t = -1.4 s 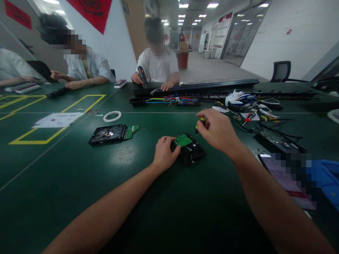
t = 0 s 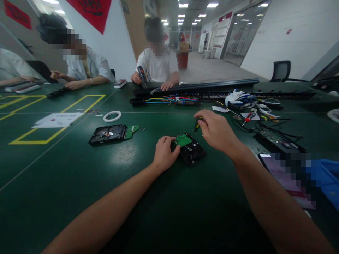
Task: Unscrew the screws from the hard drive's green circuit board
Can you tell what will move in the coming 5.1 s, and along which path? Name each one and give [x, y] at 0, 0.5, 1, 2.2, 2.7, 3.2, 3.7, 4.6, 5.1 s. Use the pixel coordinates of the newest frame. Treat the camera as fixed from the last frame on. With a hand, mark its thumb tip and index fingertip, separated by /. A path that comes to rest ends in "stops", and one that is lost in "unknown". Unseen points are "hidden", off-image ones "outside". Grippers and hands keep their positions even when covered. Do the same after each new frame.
right hand: [201, 121]/[193, 119] [197, 121]/[195, 122] [200, 121]/[195, 119] [200, 121]/[195, 116] [200, 121]/[199, 117] [198, 119]/[201, 120] [200, 118]/[196, 117] stops

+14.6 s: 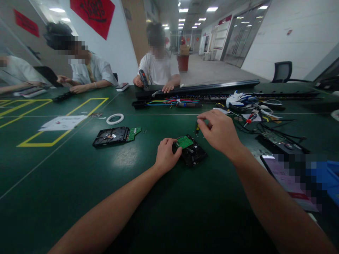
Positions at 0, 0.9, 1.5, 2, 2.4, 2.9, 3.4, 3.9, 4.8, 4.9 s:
right hand: [200, 120]/[198, 120] [200, 122]/[194, 119] [199, 121]/[196, 119] [200, 121]/[196, 118] [199, 119]/[197, 121] [198, 121]/[196, 121] [200, 122]/[196, 119] [200, 120]/[198, 121] [193, 124]/[204, 125] [194, 124]/[202, 125]

